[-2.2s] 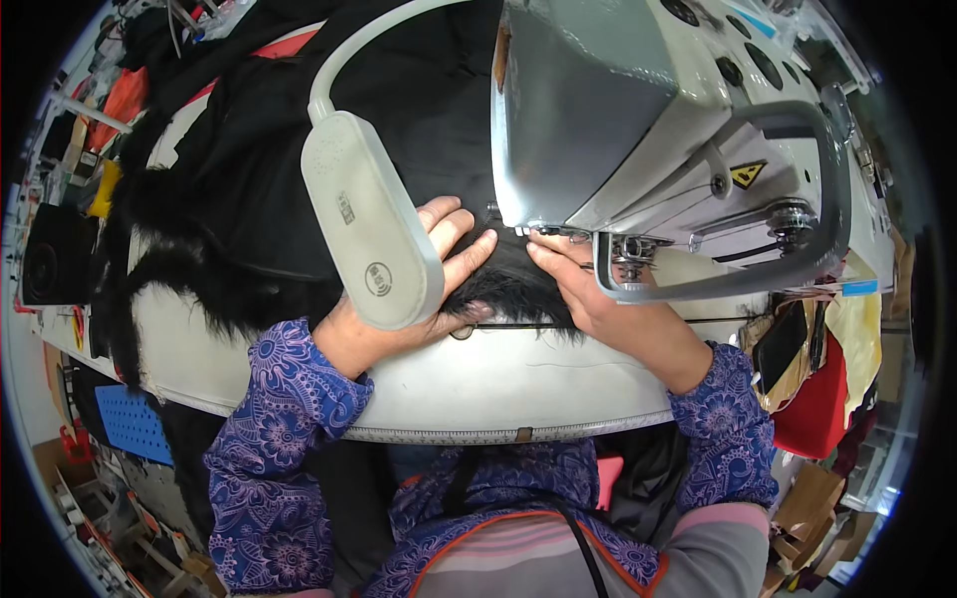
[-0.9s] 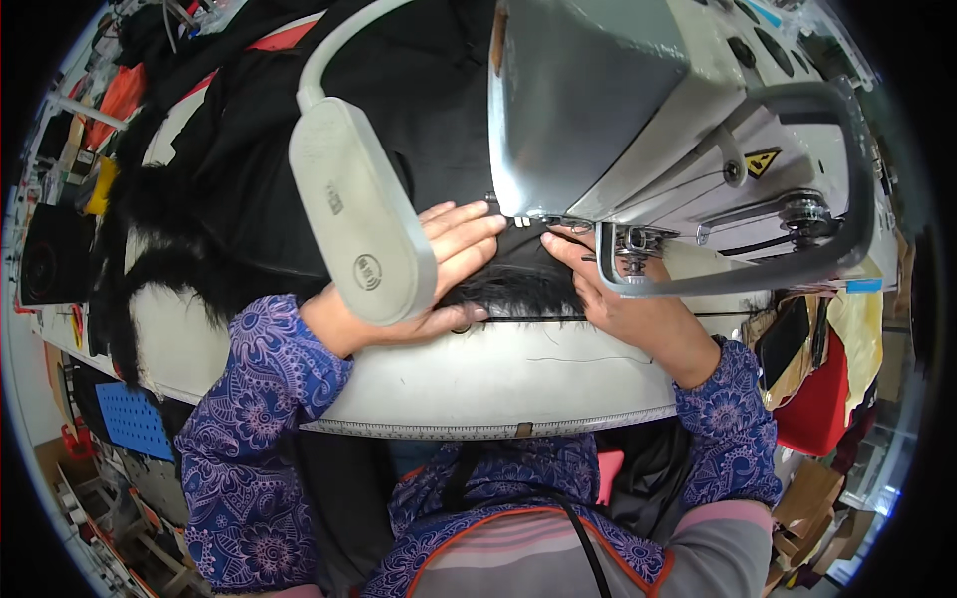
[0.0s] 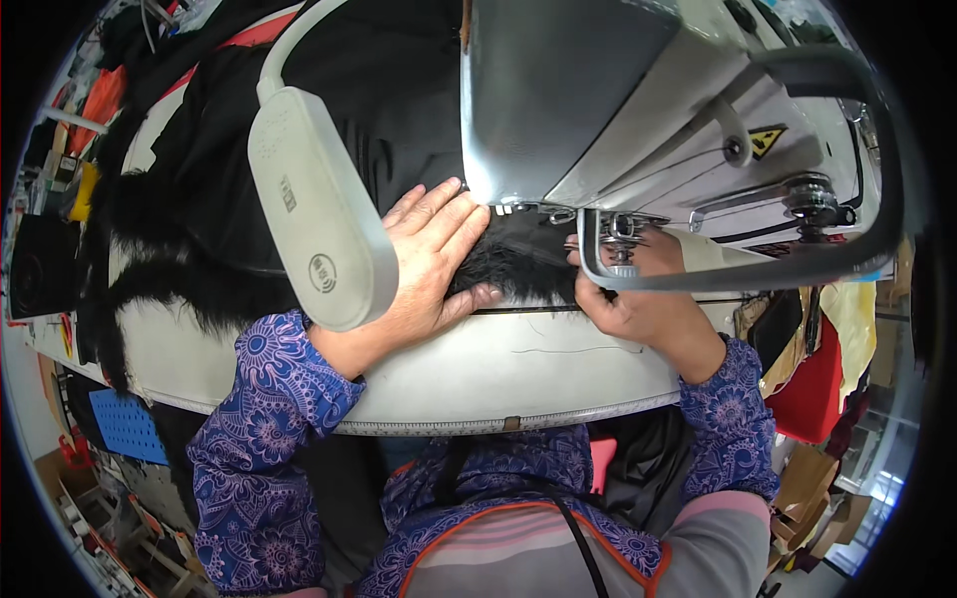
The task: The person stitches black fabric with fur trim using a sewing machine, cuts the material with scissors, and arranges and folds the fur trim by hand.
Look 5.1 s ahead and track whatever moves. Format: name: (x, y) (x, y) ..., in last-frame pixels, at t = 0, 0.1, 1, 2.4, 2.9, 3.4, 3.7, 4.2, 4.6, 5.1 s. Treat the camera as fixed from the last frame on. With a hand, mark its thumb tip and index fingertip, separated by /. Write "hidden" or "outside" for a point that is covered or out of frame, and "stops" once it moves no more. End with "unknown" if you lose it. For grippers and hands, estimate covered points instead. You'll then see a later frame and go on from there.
black fabric garment with fur trim: (386, 152) (386, 150) (401, 149) stops
left hand: (492, 297)/(481, 209) (493, 295)/(482, 208) (485, 297)/(491, 209) (497, 307)/(487, 222) (495, 309)/(492, 223) (491, 309)/(483, 226) (501, 301)/(496, 221) (509, 302)/(500, 234) (488, 292)/(485, 216) (499, 317)/(495, 228)
right hand: (581, 291)/(583, 262) (581, 287)/(584, 255) (599, 265)/(606, 258) (578, 258)/(537, 220) (564, 273)/(525, 228) (568, 262)/(516, 215) (577, 258)/(530, 210) (587, 265)/(551, 228) (567, 258)/(572, 251) (578, 257)/(570, 242)

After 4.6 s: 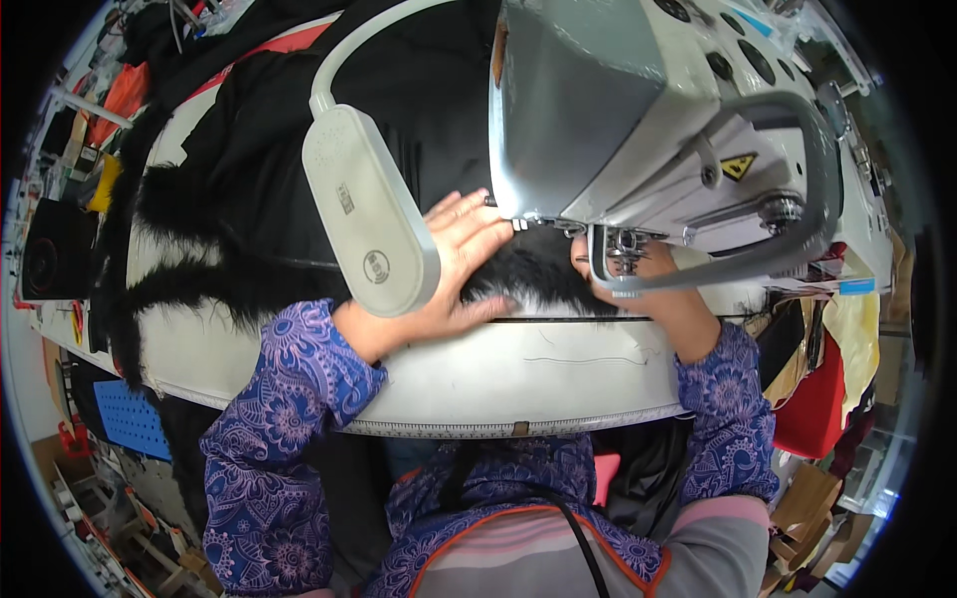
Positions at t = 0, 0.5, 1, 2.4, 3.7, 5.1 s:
left hand: (501, 303)/(500, 232) (510, 326)/(509, 244) (514, 327)/(511, 247) (450, 300)/(480, 275) (518, 371)/(535, 348) (424, 260)/(432, 198)
right hand: (575, 273)/(579, 267) (586, 272)/(578, 258) (591, 274)/(571, 262) (592, 316)/(605, 299) (598, 346)/(606, 308) (569, 300)/(569, 278)

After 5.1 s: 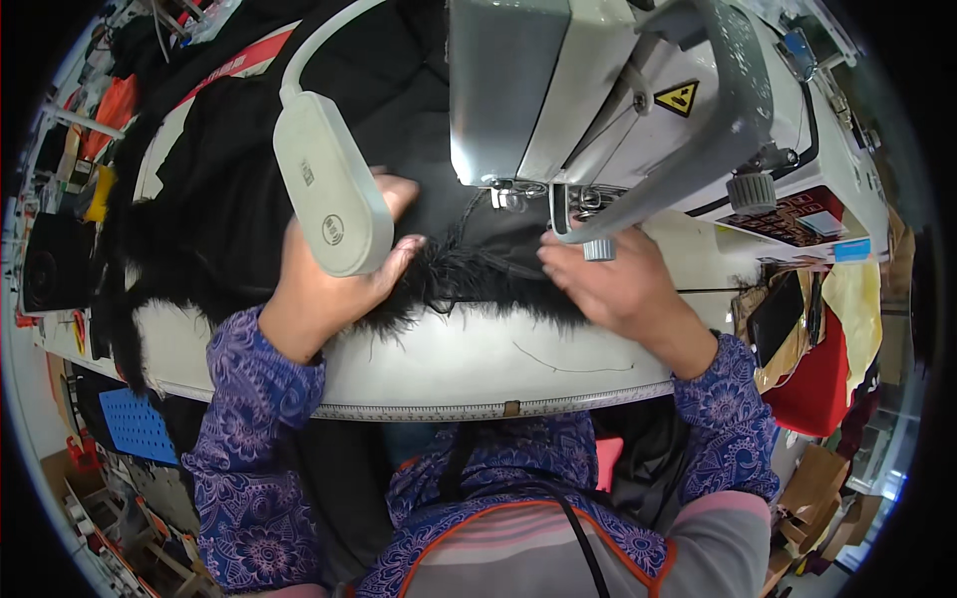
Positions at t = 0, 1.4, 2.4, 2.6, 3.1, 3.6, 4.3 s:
left hand: (409, 244)/(413, 183) (450, 252)/(476, 218) (455, 257)/(482, 214) (454, 254)/(481, 213) (455, 258)/(483, 222) (454, 277)/(483, 239) (468, 277)/(486, 226)
right hand: (556, 278)/(552, 254) (562, 247)/(548, 233) (562, 262)/(563, 256) (561, 254)/(545, 232) (566, 257)/(541, 227) (576, 272)/(548, 246) (581, 302)/(571, 278)

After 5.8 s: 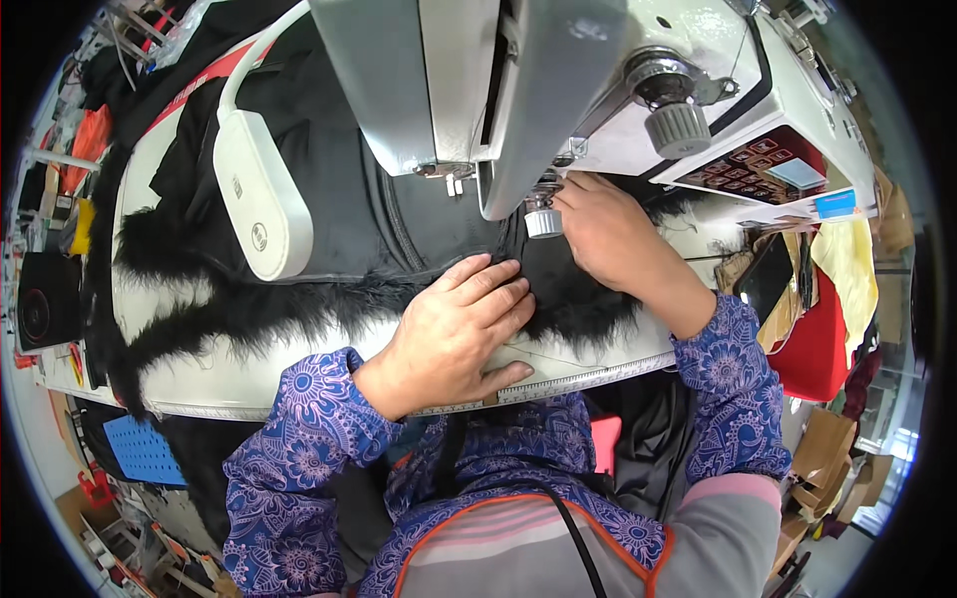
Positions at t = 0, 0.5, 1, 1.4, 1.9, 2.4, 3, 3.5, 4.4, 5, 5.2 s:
black fabric garment with fur trim: (366, 187) (357, 178) (371, 173) (371, 179) (366, 169) (356, 164) (354, 161) (364, 158) (369, 154) (376, 170) (378, 174)
left hand: (518, 366)/(531, 298) (416, 328)/(437, 294) (391, 273)/(417, 245) (393, 310)/(419, 250) (416, 261)/(432, 242) (406, 261)/(431, 229) (415, 297)/(411, 229) (424, 278)/(419, 209) (392, 279)/(404, 210) (365, 267)/(387, 238) (362, 280)/(399, 247)
right hand: (569, 221)/(525, 185) (553, 247)/(542, 220) (517, 275)/(489, 247) (526, 269)/(492, 244) (520, 270)/(486, 240) (513, 258)/(482, 236) (528, 250)/(497, 236) (545, 245)/(548, 250) (545, 241)/(544, 237) (526, 245)/(480, 224) (523, 243)/(478, 221)

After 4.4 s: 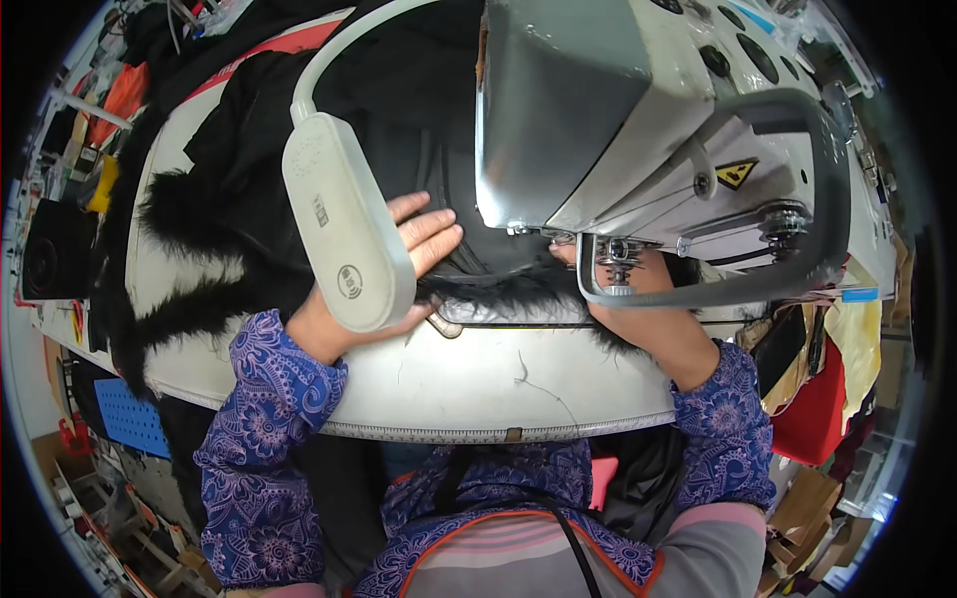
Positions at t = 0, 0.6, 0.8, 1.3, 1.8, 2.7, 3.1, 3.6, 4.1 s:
black fabric garment with fur trim: (428, 170) (434, 189) (435, 194) (441, 193) (439, 193) (439, 174) (442, 168) (447, 178) (449, 185)
left hand: (432, 303)/(458, 237) (408, 287)/(436, 262) (402, 299)/(447, 273) (421, 307)/(456, 276) (431, 293)/(453, 281) (460, 276)/(495, 246) (455, 267)/(492, 236) (456, 277)/(488, 249) (443, 291)/(467, 267)
right hand: (587, 286)/(587, 282) (569, 288)/(530, 262) (567, 287)/(529, 259) (533, 318)/(516, 277) (533, 320)/(516, 282) (575, 292)/(556, 266) (574, 287)/(562, 263) (569, 295)/(560, 269) (565, 290)/(523, 258)

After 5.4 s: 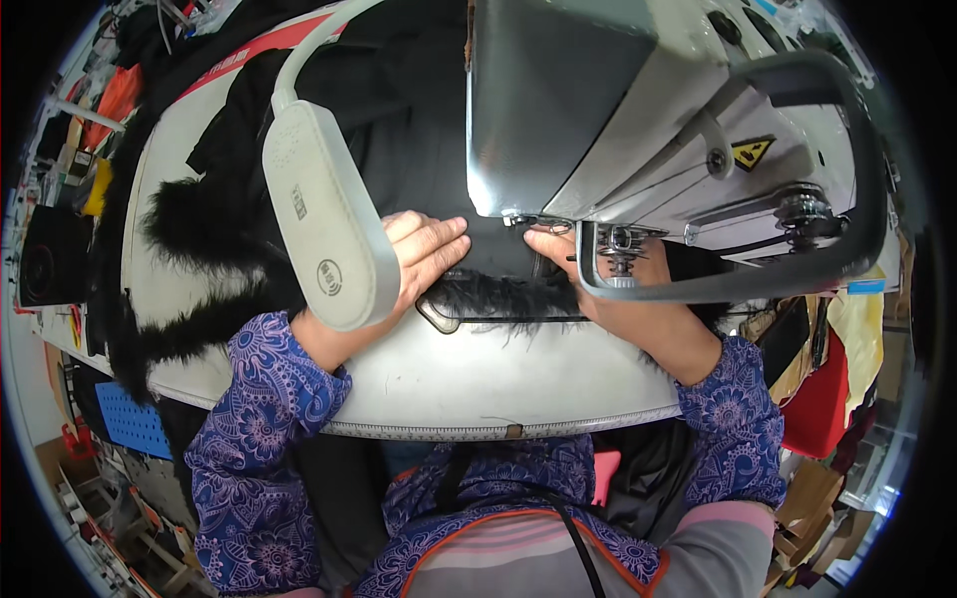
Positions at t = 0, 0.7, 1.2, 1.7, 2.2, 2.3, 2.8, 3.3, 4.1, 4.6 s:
black fabric garment with fur trim: (440, 170) (446, 160) (453, 173) (444, 176) (448, 164) (447, 162) (445, 159) (447, 167) (442, 167) (421, 164)
left hand: (426, 263)/(459, 233) (438, 257)/(468, 228) (444, 285)/(476, 256) (435, 274)/(467, 249) (454, 266)/(489, 232) (455, 263)/(490, 229) (458, 261)/(489, 226) (428, 266)/(453, 240) (420, 262)/(447, 234) (407, 263)/(436, 229)
right hand: (577, 272)/(550, 254) (600, 289)/(577, 265) (599, 276)/(584, 262) (568, 278)/(529, 254) (591, 278)/(592, 274) (591, 281)/(600, 282) (592, 273)/(580, 264) (593, 276)/(595, 270) (590, 284)/(539, 240) (564, 273)/(567, 276)

